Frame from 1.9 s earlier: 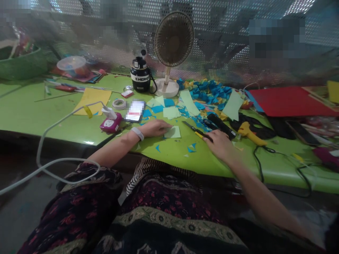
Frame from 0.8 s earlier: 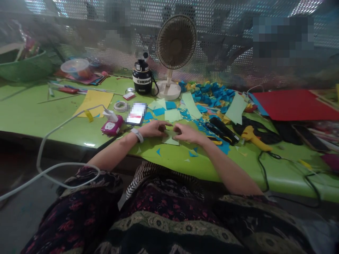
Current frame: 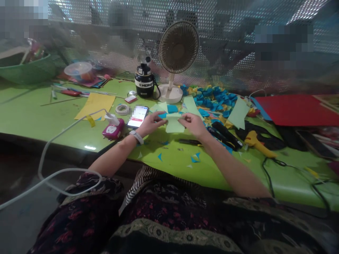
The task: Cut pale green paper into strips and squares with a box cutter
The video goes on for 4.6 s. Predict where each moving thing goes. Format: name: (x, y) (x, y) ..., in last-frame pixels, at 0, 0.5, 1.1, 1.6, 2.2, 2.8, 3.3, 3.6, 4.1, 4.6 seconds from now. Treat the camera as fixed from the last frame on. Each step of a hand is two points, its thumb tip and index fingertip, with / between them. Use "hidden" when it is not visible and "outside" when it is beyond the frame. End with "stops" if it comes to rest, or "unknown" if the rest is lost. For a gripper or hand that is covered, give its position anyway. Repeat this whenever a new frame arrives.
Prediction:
pale green paper strip: (239, 112) (239, 112) (239, 112) (239, 111) (233, 91) (173, 132) (177, 128) (178, 127) (176, 123) (179, 121)
left hand: (167, 123)/(167, 116) (167, 126)/(167, 124) (168, 129)/(169, 129) (169, 130)/(170, 129) (173, 120)/(174, 127) (175, 126)/(176, 132) (178, 134)/(176, 133) (177, 132)/(175, 130) (175, 130)/(174, 124) (175, 127)/(174, 123)
right hand: (176, 119)/(180, 120) (181, 111)/(181, 106) (237, 130)/(237, 125) (236, 121)/(238, 127) (229, 102)/(228, 103) (172, 130)/(174, 131) (179, 123)/(184, 127) (180, 122)/(188, 127) (177, 125)/(183, 128) (179, 122)/(189, 130)

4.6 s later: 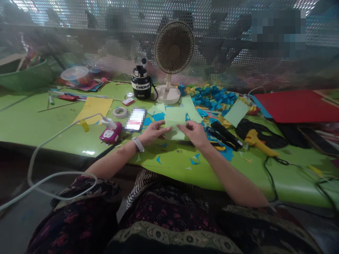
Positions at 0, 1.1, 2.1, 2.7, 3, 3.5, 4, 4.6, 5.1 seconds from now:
pale green paper strip: (175, 123) (175, 118) (173, 118) (169, 118) (172, 120) (174, 123) (173, 131) (175, 135) (175, 136)
left hand: (173, 129)/(172, 125) (170, 124)/(169, 118) (169, 123)/(165, 118) (167, 121)/(160, 118) (169, 124)/(164, 120) (170, 125)/(165, 121) (172, 135)/(169, 131) (173, 138)/(169, 135) (171, 137)/(172, 130)
right hand: (176, 124)/(187, 131) (171, 132)/(170, 132) (174, 126)/(182, 129) (186, 142)/(189, 140) (182, 124)/(183, 125) (176, 128)/(183, 130) (175, 134)/(182, 133) (178, 136)/(182, 131) (179, 138)/(181, 132)

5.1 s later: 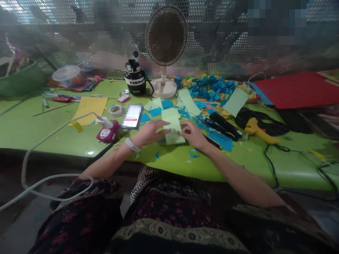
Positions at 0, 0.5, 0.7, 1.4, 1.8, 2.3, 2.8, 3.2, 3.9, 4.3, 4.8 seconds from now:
left hand: (168, 131)/(170, 125) (180, 166)/(178, 140) (179, 167)/(178, 141) (176, 169)/(178, 143) (175, 166)/(178, 143) (174, 165)/(175, 142) (173, 166)/(175, 143) (174, 168)/(176, 146) stops
right hand: (177, 132)/(179, 126) (178, 133)/(179, 126) (178, 133)/(179, 126) (181, 132)/(180, 126) (175, 158)/(174, 140) (175, 158)/(173, 140) (175, 158)/(173, 139) (175, 157)/(173, 140) (176, 158)/(173, 141) (176, 160)/(174, 145) (180, 161)/(178, 145)

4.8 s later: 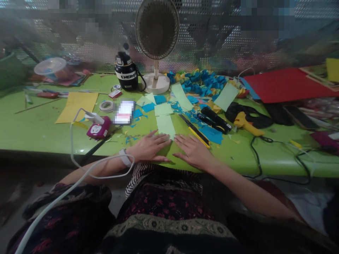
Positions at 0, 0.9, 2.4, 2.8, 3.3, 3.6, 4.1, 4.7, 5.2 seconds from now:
yellow and black box cutter: (196, 131) (196, 131) hidden (197, 134) (199, 133) (199, 136) (196, 140) (190, 144) (181, 148)
pale green paper strip: (166, 127) (165, 127) (168, 120) (170, 126) stops
left hand: (168, 162)/(170, 141) (183, 160)/(175, 139) unknown
right hand: (173, 155)/(172, 140) (174, 150)/(172, 140) (198, 132)/(195, 131) (200, 136)/(196, 131) (201, 135)/(198, 130) (201, 138)/(195, 134) (197, 141)/(190, 137) (196, 145)/(189, 141) (191, 148)/(184, 143)

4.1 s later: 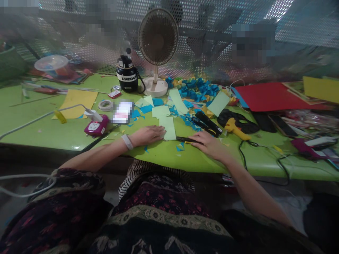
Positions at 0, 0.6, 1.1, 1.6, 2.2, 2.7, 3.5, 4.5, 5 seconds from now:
yellow and black box cutter: (190, 140) (185, 143) (177, 145) (185, 131) (197, 137) stops
pale green paper strip: (168, 128) (168, 128) (168, 128) (168, 130) (166, 131) (165, 132) (154, 121) (159, 126) (161, 126)
left hand: (162, 138)/(166, 133) (160, 135)/(167, 130) (160, 135)/(167, 126) (161, 140)/(165, 136) (156, 126)/(157, 116) (156, 126)/(158, 118) (154, 115)/(158, 120) (160, 126)/(162, 124) (160, 122)/(161, 125)
right hand: (191, 142)/(185, 139) (190, 146)/(184, 143) (185, 149)/(179, 144) (187, 135)/(183, 129) (167, 110)/(169, 111) (167, 123)/(171, 119) (156, 129)/(156, 131) (160, 120)/(165, 122) (160, 119)/(166, 122)

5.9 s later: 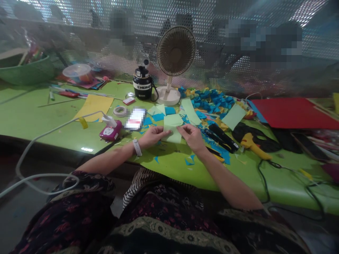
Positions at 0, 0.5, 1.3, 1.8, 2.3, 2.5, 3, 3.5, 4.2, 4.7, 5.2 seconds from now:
yellow and black box cutter: (212, 151) (212, 151) (212, 151) (212, 151) (193, 142) (193, 143) (190, 150) (185, 149) (177, 150) (175, 155) (196, 143)
pale green paper strip: (172, 133) (171, 138) (167, 140) (167, 139) (168, 141) (170, 140) (170, 140) stops
left hand: (173, 132)/(172, 135) (170, 132)/(169, 130) (167, 135)/(165, 136) (172, 160)/(172, 141) (171, 167)/(172, 141) (169, 162)/(171, 139) unknown
right hand: (176, 126)/(180, 133) (172, 132)/(180, 137) (165, 163)/(165, 142) (166, 161)/(165, 142) (190, 150)/(189, 139) (196, 147)/(191, 142) (194, 154)/(188, 148) (188, 151)/(182, 148) (180, 152)/(173, 150) (177, 158)/(170, 155) (201, 146)/(197, 142)

